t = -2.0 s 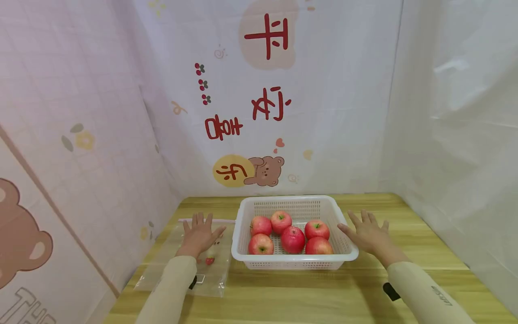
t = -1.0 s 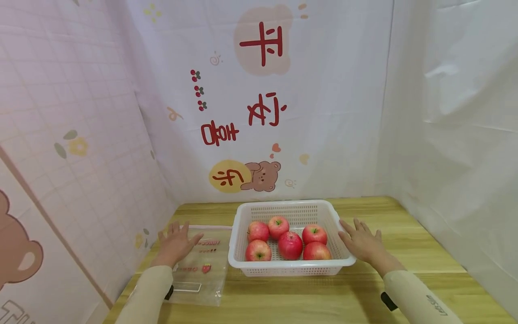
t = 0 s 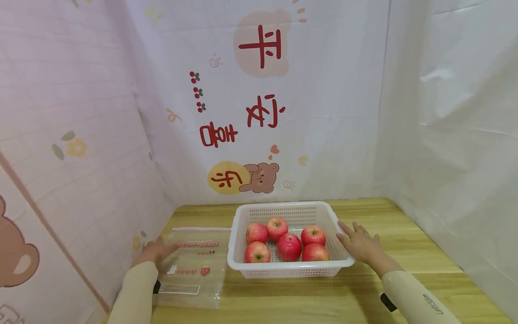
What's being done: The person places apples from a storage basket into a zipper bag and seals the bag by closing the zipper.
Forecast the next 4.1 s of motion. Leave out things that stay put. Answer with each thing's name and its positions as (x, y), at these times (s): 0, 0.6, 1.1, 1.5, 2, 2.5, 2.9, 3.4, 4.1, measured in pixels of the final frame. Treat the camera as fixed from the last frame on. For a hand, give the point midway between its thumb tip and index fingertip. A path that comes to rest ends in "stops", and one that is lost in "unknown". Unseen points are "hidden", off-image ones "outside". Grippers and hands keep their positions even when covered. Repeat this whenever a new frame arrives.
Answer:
clear zipper bag: (190, 265) (191, 265) (197, 265) (200, 264) (195, 250) (191, 217) (191, 201) (203, 202) (242, 227)
left hand: (169, 242) (172, 245) (169, 248) (172, 249) (168, 225) (161, 195) (163, 188) (186, 204) (237, 227)

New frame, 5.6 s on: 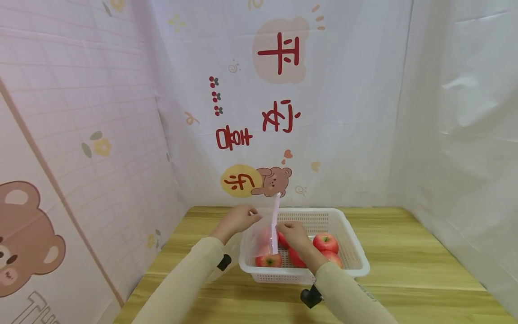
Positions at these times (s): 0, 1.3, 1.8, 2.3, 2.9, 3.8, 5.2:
clear zipper bag: (247, 238) (251, 232) (253, 228) (246, 228) (234, 226) (237, 237) (230, 239)
left hand: (260, 218) (261, 219) (251, 234) (235, 221) (221, 210) (228, 241) (221, 228)
right hand: (277, 228) (271, 223) (274, 235) (270, 236) (269, 242) (264, 246) (301, 232)

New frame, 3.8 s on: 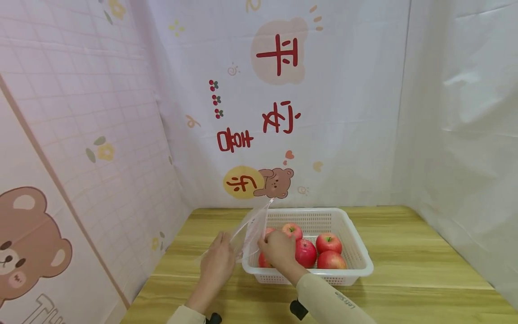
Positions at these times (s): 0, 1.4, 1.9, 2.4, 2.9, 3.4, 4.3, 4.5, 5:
clear zipper bag: (239, 238) (232, 240) (225, 241) stops
red apple: (331, 262) (331, 262) (331, 262) (331, 262) (329, 261) (327, 260) (320, 254) (312, 247) (277, 227)
left hand: (230, 242) (223, 230) (212, 232) (216, 231) (217, 232) (224, 232) stops
right hand: (266, 247) (303, 232) (330, 243) (330, 255) (329, 262) (327, 263) (319, 247) (312, 241) (280, 222)

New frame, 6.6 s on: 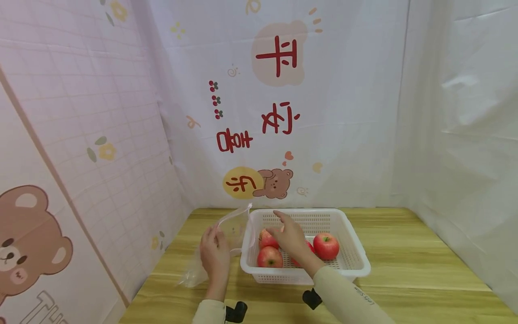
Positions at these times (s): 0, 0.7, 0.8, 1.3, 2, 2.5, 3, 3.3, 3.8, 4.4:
deep red apple: (303, 255) (303, 255) (303, 255) (303, 255) (300, 255) (298, 255) (299, 255) (299, 252) (300, 242) (276, 231)
right hand: (271, 221) (309, 229) (308, 232) (303, 238) (301, 251) (298, 254) (298, 256) (300, 251) (301, 239) (278, 228)

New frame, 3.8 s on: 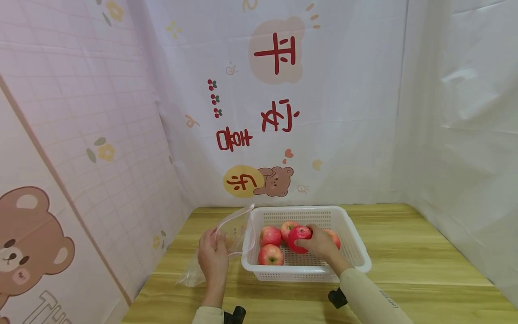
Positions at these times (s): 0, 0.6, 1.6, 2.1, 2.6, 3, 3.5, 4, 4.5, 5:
deep red apple: (300, 239) (276, 230) (246, 233) (239, 239) (214, 242) stops
right hand: (302, 236) (278, 227) (247, 228) (243, 230) (261, 222) (272, 223) (280, 233) (277, 240) (271, 250) (267, 257)

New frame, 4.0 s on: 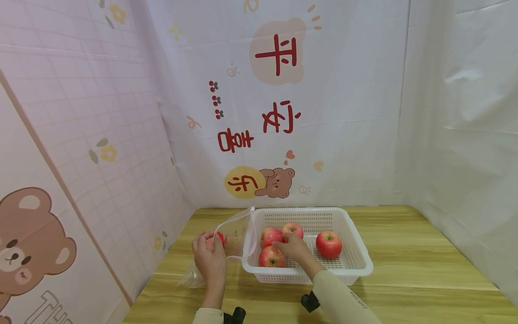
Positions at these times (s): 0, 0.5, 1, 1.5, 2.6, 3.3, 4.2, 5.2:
red-yellow apple: (272, 257) (272, 258) (269, 259) (270, 260) (273, 240) (270, 224) (249, 230) (229, 247)
right hand: (277, 242) (272, 251) (268, 259) (268, 261) (276, 235) (273, 220) (248, 227) (248, 231)

